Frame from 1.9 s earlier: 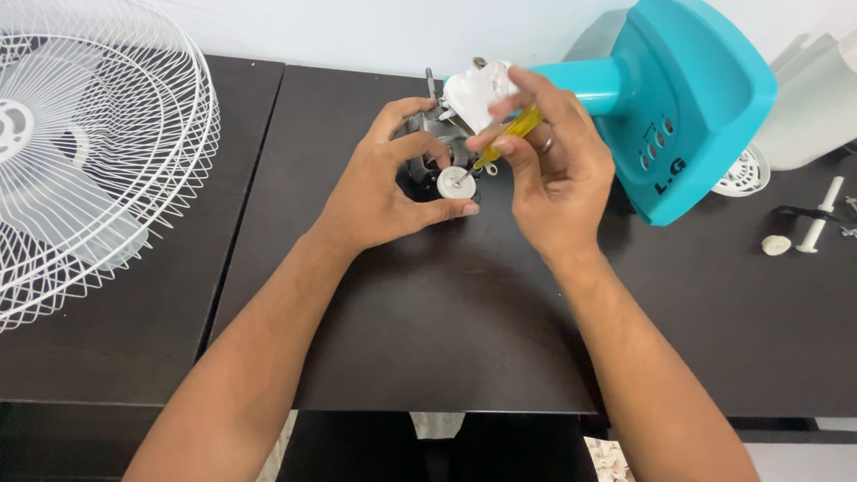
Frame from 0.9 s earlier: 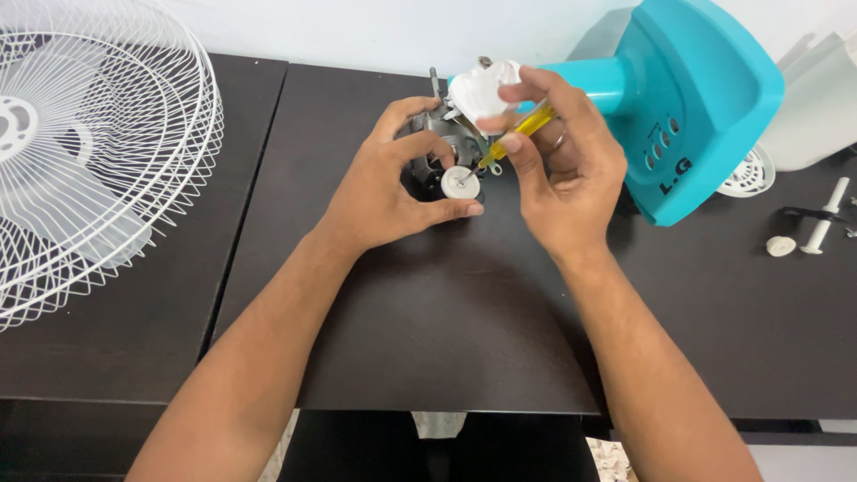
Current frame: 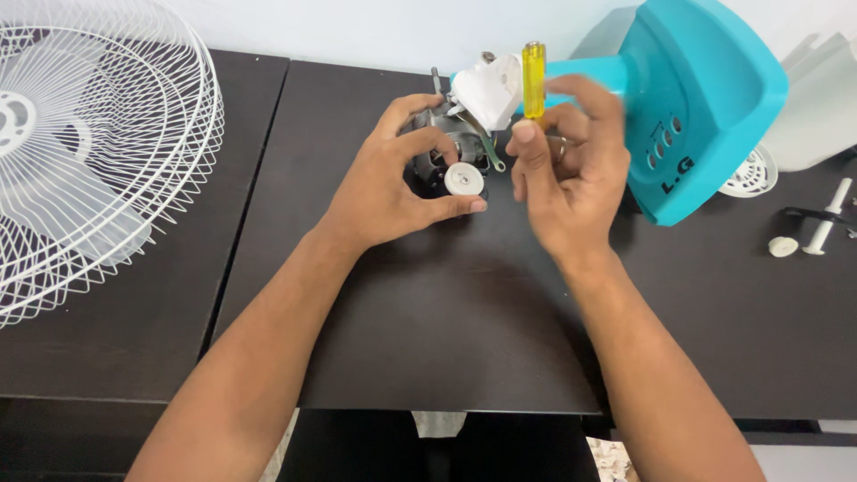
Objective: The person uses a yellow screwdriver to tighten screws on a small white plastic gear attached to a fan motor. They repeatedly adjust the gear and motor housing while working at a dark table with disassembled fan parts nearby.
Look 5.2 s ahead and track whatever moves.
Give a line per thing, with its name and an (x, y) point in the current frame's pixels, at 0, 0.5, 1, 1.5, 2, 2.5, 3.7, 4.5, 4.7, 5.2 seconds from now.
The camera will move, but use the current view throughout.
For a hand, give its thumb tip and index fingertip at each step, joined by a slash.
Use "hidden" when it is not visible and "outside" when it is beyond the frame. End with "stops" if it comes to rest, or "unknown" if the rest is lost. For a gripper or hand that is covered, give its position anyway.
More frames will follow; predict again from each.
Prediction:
yellow screwdriver: (533, 96) (509, 140) (508, 143) (528, 132) (534, 120) (525, 131) (530, 117) (508, 126) (512, 126) (514, 134)
right hand: (523, 129)/(556, 83) (497, 141)/(496, 137) (512, 126)/(511, 132) (505, 129)/(504, 131) (542, 119)/(550, 95) (488, 132)/(504, 118) (497, 132)/(567, 70) (482, 133)/(531, 76) (486, 134)/(525, 81) (503, 124)/(529, 84)

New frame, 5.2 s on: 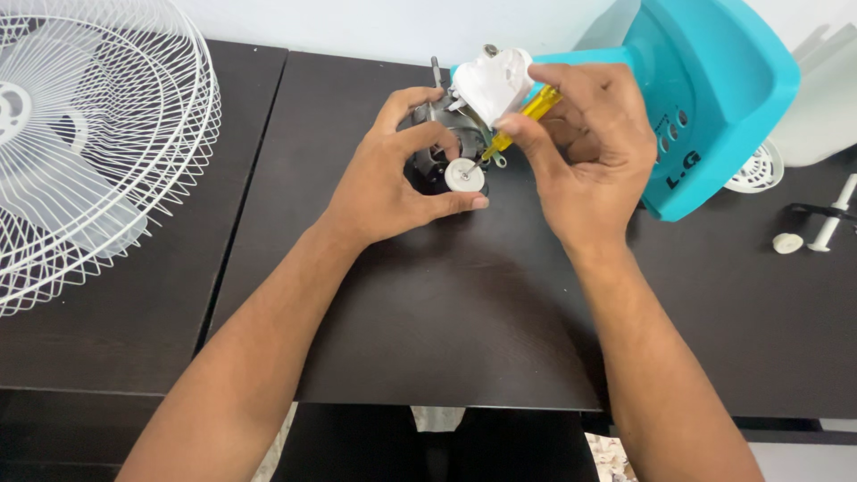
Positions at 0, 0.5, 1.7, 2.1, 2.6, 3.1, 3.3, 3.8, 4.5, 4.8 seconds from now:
yellow screwdriver: (520, 125) (519, 126) (612, 136) (603, 132) (565, 135) (552, 136) (539, 143) (534, 149) (531, 152) (526, 152)
fan motor with white gear: (447, 151) (448, 151) (454, 140) (458, 138) (471, 139) (471, 140) (463, 145) stops
curved metal link arm: (482, 130) (482, 130) (482, 130) (482, 130) (482, 130) (510, 119) (502, 127) (506, 118) (503, 116) (493, 114)
left hand: (478, 207)/(449, 160) (479, 207)/(449, 162) (495, 194)/(459, 153) (489, 190)/(456, 149) (495, 184)/(463, 130) (495, 184)/(463, 129) (490, 188)/(460, 128) (482, 179)/(459, 143) (478, 186)/(460, 147) (486, 206)/(454, 152)
right hand: (507, 114)/(536, 72) (517, 119)/(535, 82) (619, 85)/(577, 113) (598, 84)/(572, 109) (543, 108)/(532, 120) (523, 110)/(517, 132) (506, 121)/(505, 140) (496, 127)/(501, 137) (474, 154)/(493, 145) (484, 142)/(491, 145)

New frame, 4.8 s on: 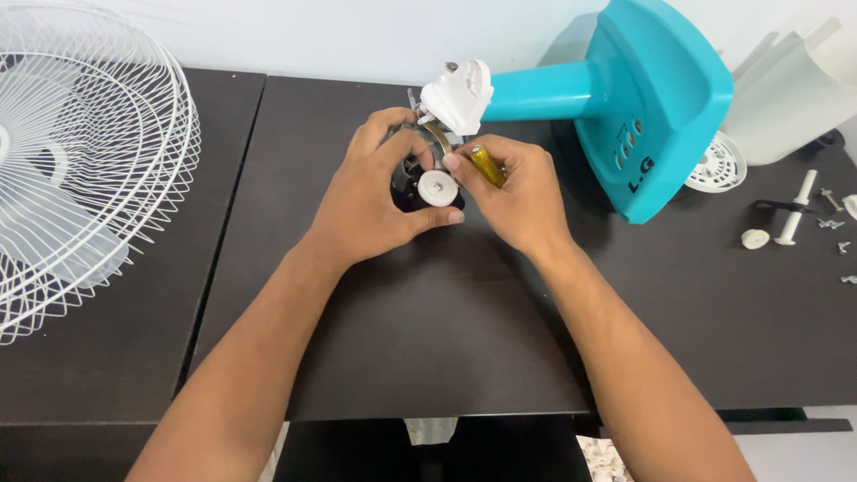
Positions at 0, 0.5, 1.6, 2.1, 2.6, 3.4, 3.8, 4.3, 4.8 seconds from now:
yellow screwdriver: (490, 169) (491, 166) (502, 163) (493, 167) (491, 167) (509, 157) (497, 168) (517, 190) outside
left hand: (455, 221)/(421, 172) (456, 217)/(423, 165) (453, 207)/(428, 165) (452, 210)/(418, 172) (455, 208)/(423, 159) (446, 179)/(446, 152) (449, 178)/(449, 153) (447, 183)/(447, 158) (442, 178)/(429, 170)
right hand: (450, 161)/(457, 163) (454, 151)/(458, 156) (456, 148)/(453, 154) (444, 174)/(443, 159) (446, 176)/(445, 154) (466, 154)/(470, 141) (469, 156)/(475, 143) (501, 180)/(503, 164) (846, 244)/(853, 235)

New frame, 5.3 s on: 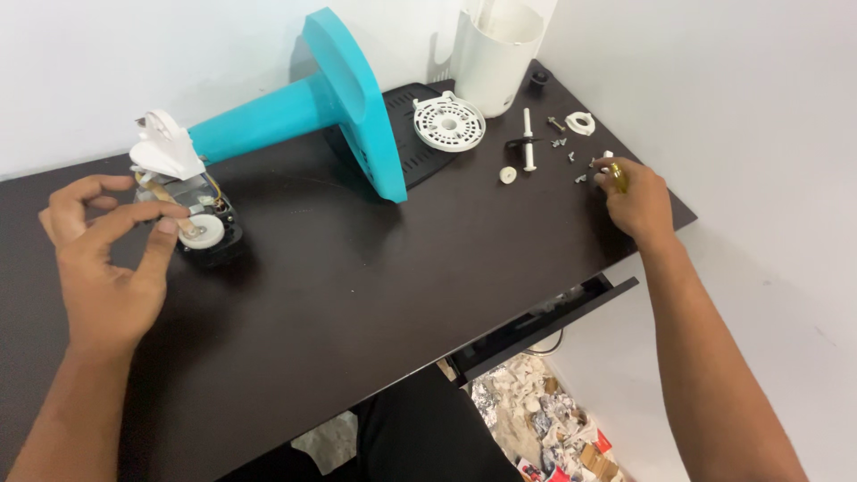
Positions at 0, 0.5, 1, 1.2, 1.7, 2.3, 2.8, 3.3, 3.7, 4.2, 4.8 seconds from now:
yellow screwdriver: (617, 178) (613, 181) (607, 184) (608, 185) (550, 237) (282, 283) (258, 228) stops
small metal screw: (581, 178) (581, 178) (579, 182) (578, 182) hidden hidden hidden (173, 229) (180, 230) (184, 231) (188, 233)
left hand: (174, 230)/(178, 224) (185, 221)/(188, 214) (189, 219)/(191, 212) (186, 219)/(190, 211) (185, 216)/(189, 210) (187, 220)/(188, 212) (190, 221)/(190, 218) (196, 230)/(185, 219) (197, 239)/(188, 221) stops
right hand: (601, 176)/(598, 166) (593, 180)/(592, 173) (590, 182)/(591, 177) (591, 181)/(599, 177) (539, 225)/(539, 214) (276, 269)/(244, 257) (232, 205)/(191, 191) (217, 220)/(184, 217) (223, 222)/(197, 219) (222, 225)/(198, 220) (216, 226)/(197, 220)

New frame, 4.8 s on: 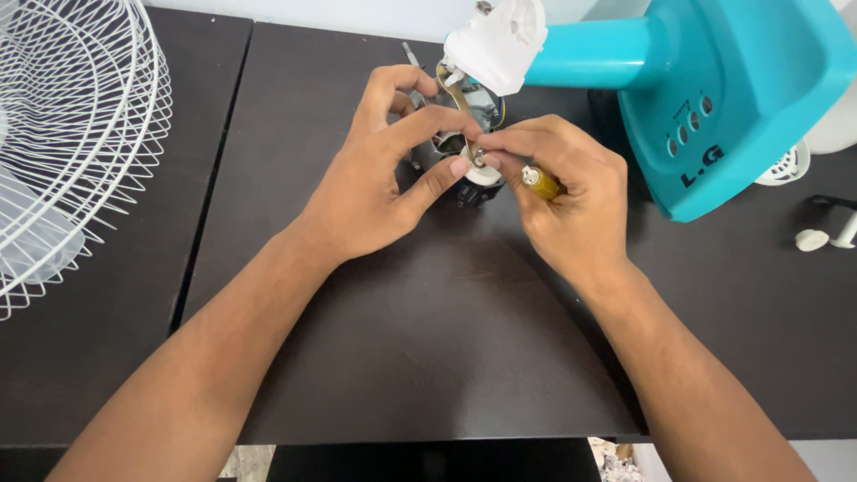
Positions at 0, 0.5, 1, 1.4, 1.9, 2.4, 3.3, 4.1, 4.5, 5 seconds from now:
yellow screwdriver: (542, 183) (540, 186) (538, 187) (535, 193) (543, 191) (541, 194) (634, 123) (609, 116) (590, 120) (587, 119)
left hand: (465, 166)/(470, 135) (467, 168)/(475, 136) (466, 169)/(475, 136) (465, 167)/(473, 136) (466, 168)/(474, 137) (468, 169)/(473, 137) (451, 154)/(473, 138) (476, 173)/(476, 151) stops
right hand: (493, 154)/(486, 139) (494, 153)/(496, 144) (498, 154)/(497, 143) (500, 159)/(492, 147) (497, 153)/(492, 149) (491, 152)/(492, 146) (586, 116)/(611, 85) (568, 112)/(617, 97) (555, 111)/(595, 103) (546, 110)/(589, 102)

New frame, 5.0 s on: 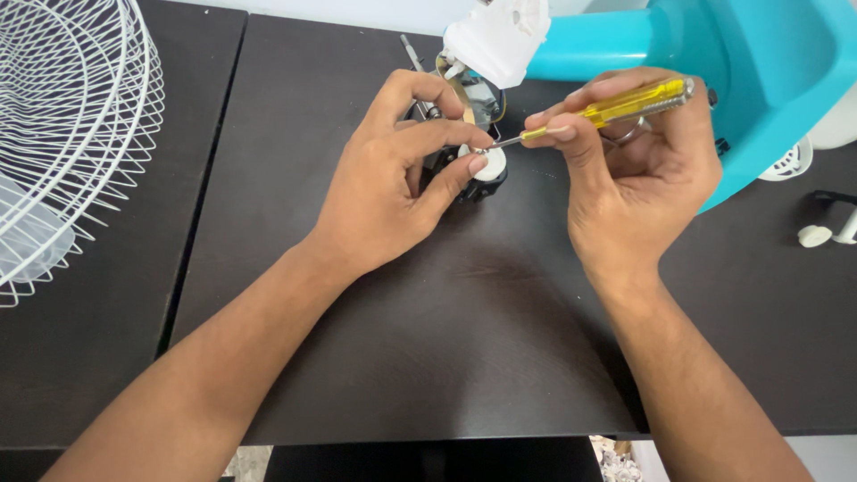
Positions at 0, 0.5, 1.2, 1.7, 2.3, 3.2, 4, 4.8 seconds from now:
yellow screwdriver: (600, 115) (599, 114) (589, 111) (588, 109) (588, 109) (552, 52) (564, 84) (559, 92)
small metal screw: (479, 151) (480, 151) (482, 154) (483, 157) (483, 157) (487, 158) (484, 172) (478, 174)
right hand: (558, 105)/(602, 97) (549, 104)/(667, 14) (542, 118)/(641, 71) (539, 116)/(666, 46) (547, 119)/(655, 58) (513, 81)/outside (521, 111)/(632, 9) (512, 127)/(604, 23)

